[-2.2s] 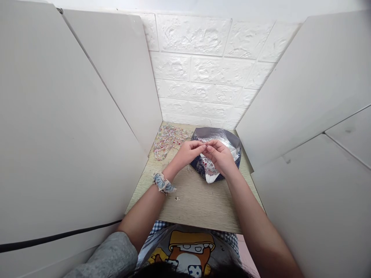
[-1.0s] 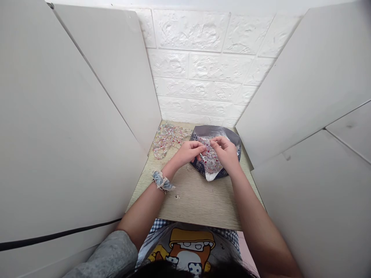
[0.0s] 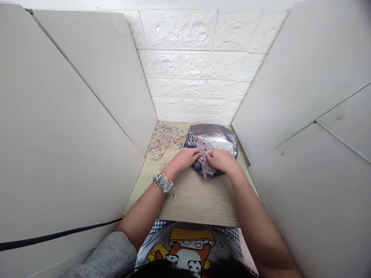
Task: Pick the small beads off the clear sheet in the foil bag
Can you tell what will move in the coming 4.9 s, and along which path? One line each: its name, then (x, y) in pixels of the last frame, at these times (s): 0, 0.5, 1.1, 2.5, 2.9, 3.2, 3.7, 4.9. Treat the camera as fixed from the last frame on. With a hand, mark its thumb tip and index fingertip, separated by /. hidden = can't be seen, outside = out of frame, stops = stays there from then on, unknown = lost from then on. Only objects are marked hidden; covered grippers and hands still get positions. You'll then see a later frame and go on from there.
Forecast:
thin clear beading thread: (201, 153) (201, 153) (202, 153) (200, 143) stops
small bead: hidden hidden (204, 158) (202, 143) stops
left hand: (202, 154)/(199, 159) (202, 154)/(200, 159) (201, 154)/(198, 160) (202, 144)/(202, 149) stops
right hand: (209, 156)/(211, 162) (208, 167)/(207, 170) (205, 161)/(205, 163) (204, 144)/(202, 143) (202, 145)/(200, 143) (203, 143)/(201, 141) (203, 142)/(202, 141) (200, 145)/(198, 144)

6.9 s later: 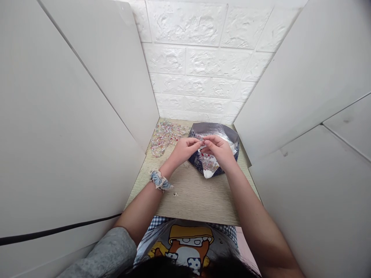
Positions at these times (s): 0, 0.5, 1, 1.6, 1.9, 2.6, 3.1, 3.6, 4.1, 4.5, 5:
thin clear beading thread: (201, 141) (201, 141) (201, 142) (201, 142) (202, 141) (214, 134) (217, 133) (208, 132) (200, 139) (202, 144) (204, 142)
left hand: (205, 143)/(205, 147) (204, 142)/(203, 148) (203, 142)/(205, 147) (203, 142)/(202, 149) (204, 142)/(206, 147) (192, 139)/(191, 146) (186, 136)/(186, 143) (187, 132)/(185, 146) (197, 137)/(200, 136) (203, 142)/(207, 139) (205, 143)/(205, 147)
right hand: (205, 141)/(204, 140) (204, 142)/(203, 141) (203, 143)/(202, 142) (204, 143)/(199, 144) (205, 144)/(200, 143) (243, 131)/(243, 132) (265, 130)/(257, 128) (237, 129)/(231, 131) (205, 147)/(201, 149) (201, 149)/(199, 156) (209, 142)/(206, 145)

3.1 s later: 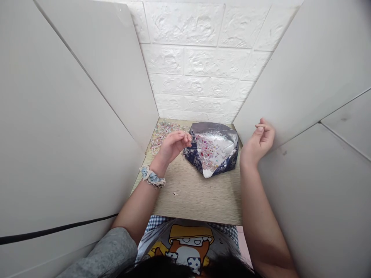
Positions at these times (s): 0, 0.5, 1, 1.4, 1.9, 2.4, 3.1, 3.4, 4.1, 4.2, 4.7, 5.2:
thin clear beading thread: (216, 133) (207, 131) (199, 139) (201, 143) (203, 141) (193, 138) (198, 141) (200, 144) (201, 142) stops
small bead: hidden hidden hidden hidden hidden hidden hidden hidden (209, 143) (210, 141) (204, 140) (203, 139)
left hand: (185, 136)/(185, 143) (186, 132)/(184, 145) (196, 137)/(199, 136) (202, 142)/(206, 139) (204, 143)/(204, 147) (190, 137)/(192, 140) (198, 144)/(198, 148) (200, 145)/(199, 150) (202, 142)/(201, 146) stops
right hand: (263, 128)/(256, 127) (236, 129)/(230, 130) (204, 146)/(200, 148) (199, 149)/(198, 156) (208, 141)/(205, 144) (214, 156)/(212, 160) (218, 160)/(216, 163) (219, 164)/(218, 168) (212, 145)/(210, 148) (211, 141)/(210, 145) (207, 138)/(206, 140) (207, 139)/(206, 139)

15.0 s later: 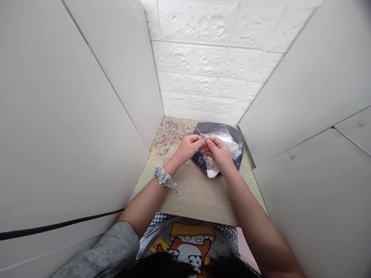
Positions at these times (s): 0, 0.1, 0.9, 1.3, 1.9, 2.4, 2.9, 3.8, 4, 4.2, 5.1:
thin clear beading thread: (205, 141) (205, 141) (204, 140) (204, 140) (205, 141) (205, 141) (205, 140) (194, 133) (195, 133) (199, 136) (205, 140)
left hand: (206, 141)/(204, 147) (205, 142)/(203, 148) (205, 141)/(203, 147) (204, 142)/(203, 148) (206, 140)/(205, 148) (207, 141)/(203, 149) (208, 140)/(209, 146) (193, 131)/(195, 136) (194, 133)/(196, 138) (199, 138)/(200, 142) (205, 141)/(206, 146)
right hand: (208, 141)/(204, 141) (208, 140)/(204, 141) (207, 141)/(204, 141) (206, 141)/(204, 142) (206, 141)/(204, 141) (206, 142)/(207, 142) (206, 144)/(207, 146) (213, 152)/(210, 156) (211, 152)/(209, 157) (211, 151)/(209, 156) (212, 142)/(212, 146)

